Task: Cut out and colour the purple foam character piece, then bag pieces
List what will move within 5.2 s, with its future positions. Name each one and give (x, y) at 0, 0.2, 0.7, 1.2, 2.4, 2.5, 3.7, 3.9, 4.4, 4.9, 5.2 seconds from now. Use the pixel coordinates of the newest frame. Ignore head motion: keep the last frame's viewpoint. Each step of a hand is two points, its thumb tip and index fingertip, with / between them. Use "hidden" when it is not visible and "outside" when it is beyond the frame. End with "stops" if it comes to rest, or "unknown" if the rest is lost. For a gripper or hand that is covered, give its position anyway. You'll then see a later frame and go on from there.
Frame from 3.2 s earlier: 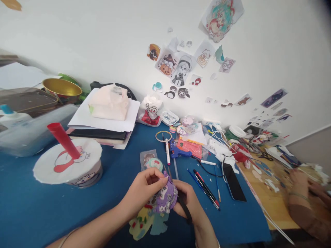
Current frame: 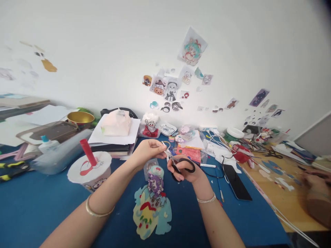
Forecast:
purple foam character piece: (156, 185) (156, 185) (156, 185) (156, 185) (162, 168) (163, 167) (164, 165) (163, 165) (183, 169) (187, 171) (187, 171)
black-handled scissors: (177, 164) (183, 160) (191, 158) (188, 158) (186, 193) stops
round mint-green foam piece: (156, 172) (156, 172) (156, 172) (156, 172) (156, 172) (156, 172) hidden hidden (157, 173) (150, 162) (143, 160)
left hand: (170, 147)/(165, 151) (176, 148)/(171, 146) (159, 111)/(156, 110) (160, 114)/(157, 111) (159, 165)/(155, 167) (159, 164)/(156, 165) (160, 167)/(164, 162) (160, 168)/(164, 163) (159, 181)/(158, 163) (153, 168)/(152, 156) (144, 166)/(143, 152)
right hand: (177, 167)/(170, 169) (181, 161)/(173, 163) (188, 158)/(179, 158) (184, 159)/(175, 159) (171, 176)/(169, 177) (169, 170)/(167, 175) (166, 169)/(166, 166) (166, 169)/(166, 167) (189, 167)/(189, 171) (164, 169)/(161, 162) (151, 180)/(151, 158)

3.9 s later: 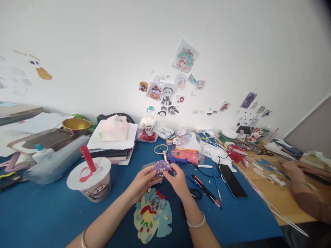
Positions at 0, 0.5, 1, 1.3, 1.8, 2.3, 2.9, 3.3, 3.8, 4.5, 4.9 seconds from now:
purple foam character piece: (162, 167) (182, 171) (185, 173) stops
round mint-green foam piece: hidden (156, 176) (149, 166) (141, 165) (143, 166) (148, 172) (145, 170) (141, 171) hidden hidden hidden
bagged brown-haired character piece: (152, 172) (152, 172) (152, 172) (149, 175) (157, 167) (159, 166) (153, 162) (145, 163) (144, 168) (141, 161) (147, 165)
bagged yellow character piece: hidden hidden hidden hidden hidden hidden hidden (184, 141) (153, 158) (145, 154) (153, 158)
translucent oblong plastic case: hidden hidden hidden hidden hidden hidden hidden hidden (158, 179) (161, 161) (164, 171)
left hand: (160, 170)/(163, 166) (158, 184)/(156, 166) (152, 171)/(151, 159) (143, 170)/(141, 156) (144, 161)/(143, 157) (153, 164)/(152, 162) (150, 162)/(148, 162) (147, 162)/(143, 165) (145, 158)/(147, 157) (140, 155)/(136, 150) (147, 159)/(144, 152)
right hand: (165, 172)/(165, 169) (187, 169)/(187, 173) (163, 172)/(160, 165) (150, 184)/(150, 162) (164, 161)/(162, 157) (163, 160)/(160, 158) (180, 142)/(182, 139) (185, 142)/(188, 136) (156, 171)/(157, 153) (161, 168)/(160, 155) (163, 157)/(162, 158)

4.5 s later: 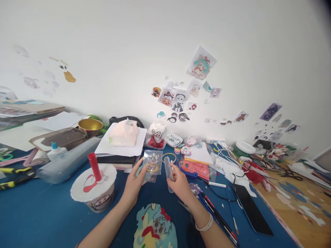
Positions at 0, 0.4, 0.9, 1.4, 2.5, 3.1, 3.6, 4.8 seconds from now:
bagged brown-haired character piece: (149, 176) (157, 182) hidden hidden hidden hidden hidden hidden
bagged yellow character piece: (153, 163) (161, 169) (163, 169) (163, 171) (164, 174) (166, 175) (159, 170) (154, 171)
translucent oblong plastic case: (169, 172) (170, 184) stops
left hand: (147, 165)/(144, 157) (155, 170)/(152, 160) (153, 168)/(153, 162) (155, 171)/(156, 165) (158, 170)/(160, 167) (156, 170)/(160, 169) (154, 172)/(156, 163) (160, 176)/(153, 171)
right hand: (169, 180)/(167, 165) (171, 169)/(171, 169) (170, 171)/(173, 164) (169, 171)/(171, 166) (169, 173)/(170, 173) (173, 169)/(173, 170) (162, 174)/(162, 167) (183, 147)/(183, 145)

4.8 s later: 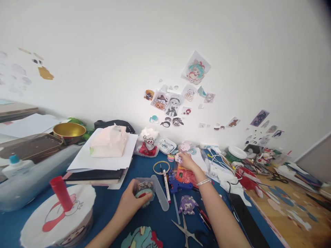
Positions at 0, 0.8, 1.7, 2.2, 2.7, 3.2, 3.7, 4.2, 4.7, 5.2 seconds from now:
bagged yellow character piece: (144, 185) (135, 182) (135, 181) hidden hidden hidden hidden hidden hidden hidden
pink big-eyed foam piece: (179, 158) (144, 188) (141, 190) (141, 192) (140, 189) (138, 189) (138, 195) hidden hidden hidden
cream foam character piece: hidden (179, 159) (179, 159) (179, 159) (179, 159) (183, 157) (145, 178) (142, 196) (139, 189) (135, 185)
left hand: (152, 192)/(144, 185) (140, 179)/(139, 179) (133, 179)/(138, 182) (135, 180)/(139, 184) (143, 181)/(140, 181) (138, 178)/(139, 181) (138, 179)/(145, 184) (137, 178)/(148, 186) (143, 179)/(143, 179) (139, 179)/(135, 176)
right hand: (177, 154)/(177, 152) (148, 183)/(149, 182) (151, 183)/(151, 180) (151, 186)/(152, 188) (168, 166)/(167, 167) (180, 154)/(181, 156) (156, 173)/(154, 171) (147, 184)/(149, 190) (169, 156)/(171, 154) (172, 154)/(174, 152)

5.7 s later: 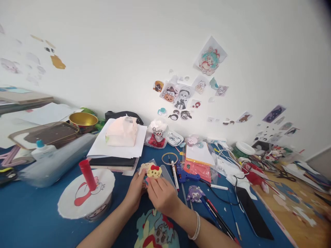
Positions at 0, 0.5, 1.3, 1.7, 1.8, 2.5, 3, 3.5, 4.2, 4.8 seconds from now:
cream foam character piece: (146, 169) (147, 170) (154, 179) (156, 180) (157, 181) (148, 169) (149, 171) (148, 167) (166, 197) (169, 233)
yellow foam kitty with red bow: (154, 172) (157, 176) (158, 185) (158, 186) (158, 187) (152, 177) (154, 176) (153, 175) (167, 210) (172, 247)
bagged teal-haired character piece: (200, 145) (200, 145) (200, 145) (200, 145) (200, 145) (200, 145) (200, 145) (201, 142) (178, 162) (141, 192)
left hand: (147, 169)/(149, 168) (153, 168)/(151, 166) (161, 186)/(148, 161) (160, 184)/(154, 165) (158, 184)/(156, 166) (159, 172)/(152, 166) (162, 174)/(157, 167) (159, 175)/(156, 172) (173, 221)/(168, 197) outside/(181, 240)
right hand: (148, 189)/(145, 186) (154, 181)/(158, 164) (166, 173)/(163, 173) (171, 163)/(166, 168) (171, 161)/(167, 168) (165, 159)/(161, 163) (162, 163)/(155, 164) (199, 143)/(201, 142) unknown

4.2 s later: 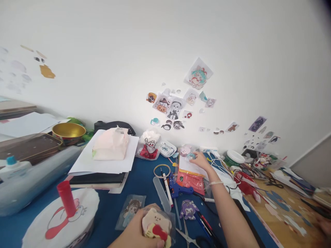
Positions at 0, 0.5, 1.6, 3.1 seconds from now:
cream foam character piece: (157, 218) outside (162, 231) (152, 205)
yellow foam kitty with red bow: (157, 234) outside (164, 246) (156, 219)
bagged teal-haired character piece: (172, 174) (128, 215) (123, 215) (123, 215)
left hand: (164, 247)/(159, 217) outside outside/(163, 228) (161, 219)/(159, 207)

